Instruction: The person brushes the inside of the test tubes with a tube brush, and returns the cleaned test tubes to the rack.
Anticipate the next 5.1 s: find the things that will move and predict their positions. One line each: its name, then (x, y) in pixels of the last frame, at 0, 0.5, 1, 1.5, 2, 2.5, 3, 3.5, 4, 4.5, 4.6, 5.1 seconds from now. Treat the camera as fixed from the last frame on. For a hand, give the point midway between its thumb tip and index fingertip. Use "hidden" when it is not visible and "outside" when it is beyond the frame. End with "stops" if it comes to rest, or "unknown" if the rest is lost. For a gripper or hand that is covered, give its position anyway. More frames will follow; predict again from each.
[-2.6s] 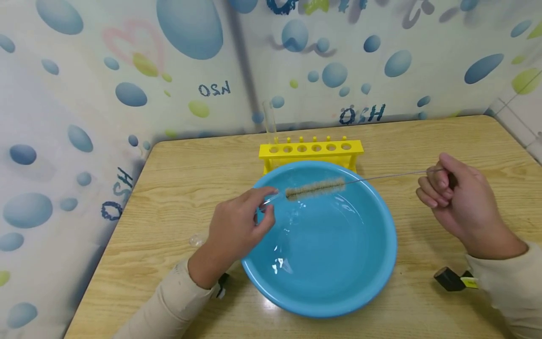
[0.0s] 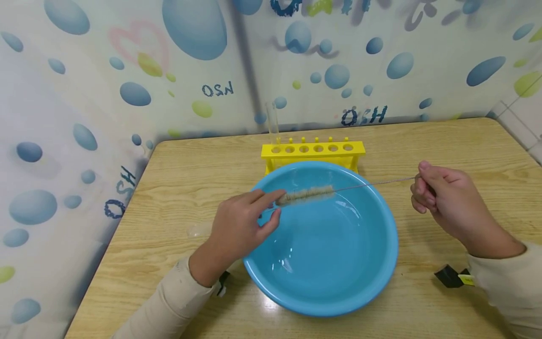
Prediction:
wire-handled tube brush: (355, 187) (351, 191) (349, 193) (346, 192) (342, 195) (343, 194) (342, 194) (342, 195) (338, 196) stops
right hand: (416, 181) (412, 184) (410, 185) (408, 186) (404, 189) (416, 187) (417, 187) (411, 188) (399, 188) (400, 184) (402, 184) (398, 181)

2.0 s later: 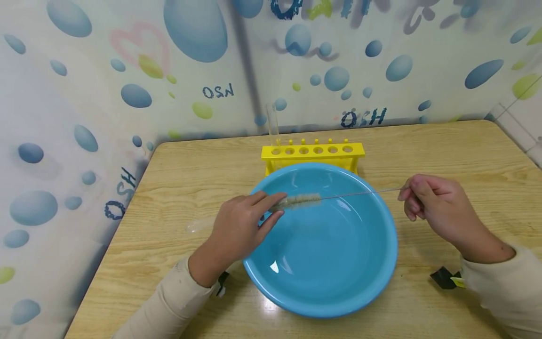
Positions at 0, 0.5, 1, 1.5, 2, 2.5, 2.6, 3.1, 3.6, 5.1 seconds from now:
wire-handled tube brush: (342, 196) (342, 195) (342, 195) (342, 196) (338, 197) (337, 198) (337, 198) (334, 195) (328, 196) (329, 200)
right hand: (403, 190) (415, 188) (416, 188) (411, 190) (399, 189) (399, 185) (401, 185) (397, 182) (389, 185) (401, 197)

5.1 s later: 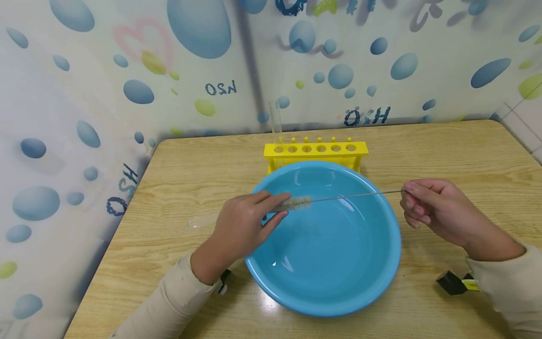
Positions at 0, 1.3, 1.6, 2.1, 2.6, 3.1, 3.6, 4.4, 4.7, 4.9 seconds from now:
wire-handled tube brush: (332, 199) (330, 197) (328, 197) (321, 200) (316, 204) (314, 206) (315, 209) (309, 216) (304, 215) (302, 214)
left hand: (284, 207) (284, 207) (283, 206) (284, 207) (285, 209) (286, 210) (288, 212) stops
right hand: (405, 197) (400, 195) (392, 197) (386, 199) (385, 204) (381, 205) (386, 206) (379, 224) (374, 228) (374, 227)

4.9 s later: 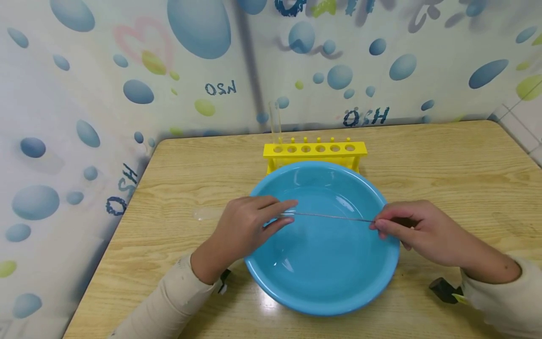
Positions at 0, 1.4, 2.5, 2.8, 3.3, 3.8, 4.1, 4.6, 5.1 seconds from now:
wire-handled tube brush: (302, 214) (303, 212) (305, 224) (307, 221) (304, 217) (307, 217) (310, 217) (315, 216) (318, 213)
right hand: (372, 226) (372, 217) (373, 229) (376, 235) (374, 234) (381, 228) (389, 224) (393, 217) (398, 213)

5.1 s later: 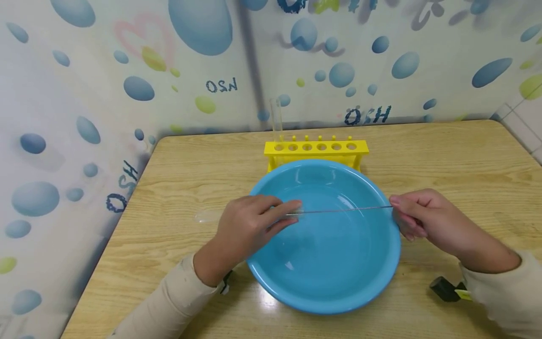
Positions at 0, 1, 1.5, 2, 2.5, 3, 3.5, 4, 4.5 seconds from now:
wire-handled tube brush: (319, 212) (322, 215) (322, 213) (321, 216) (322, 218) (324, 222) (329, 225) (335, 223) (333, 214)
right hand: (400, 213) (407, 222) (406, 212) (400, 218) (402, 228) (406, 237) (413, 242) (421, 238) (416, 229)

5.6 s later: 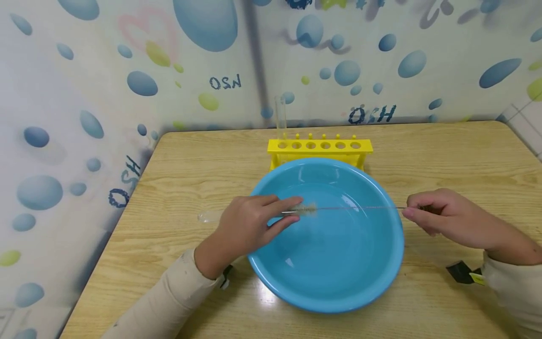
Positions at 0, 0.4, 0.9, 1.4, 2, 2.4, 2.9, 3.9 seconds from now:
wire-handled tube brush: (338, 208) (335, 201) (334, 200) (326, 203) (319, 208) (313, 210) (312, 212) (318, 211)
right hand: (410, 220) (399, 194) (401, 198) (393, 209) (387, 217) (381, 219) (379, 219) (390, 216)

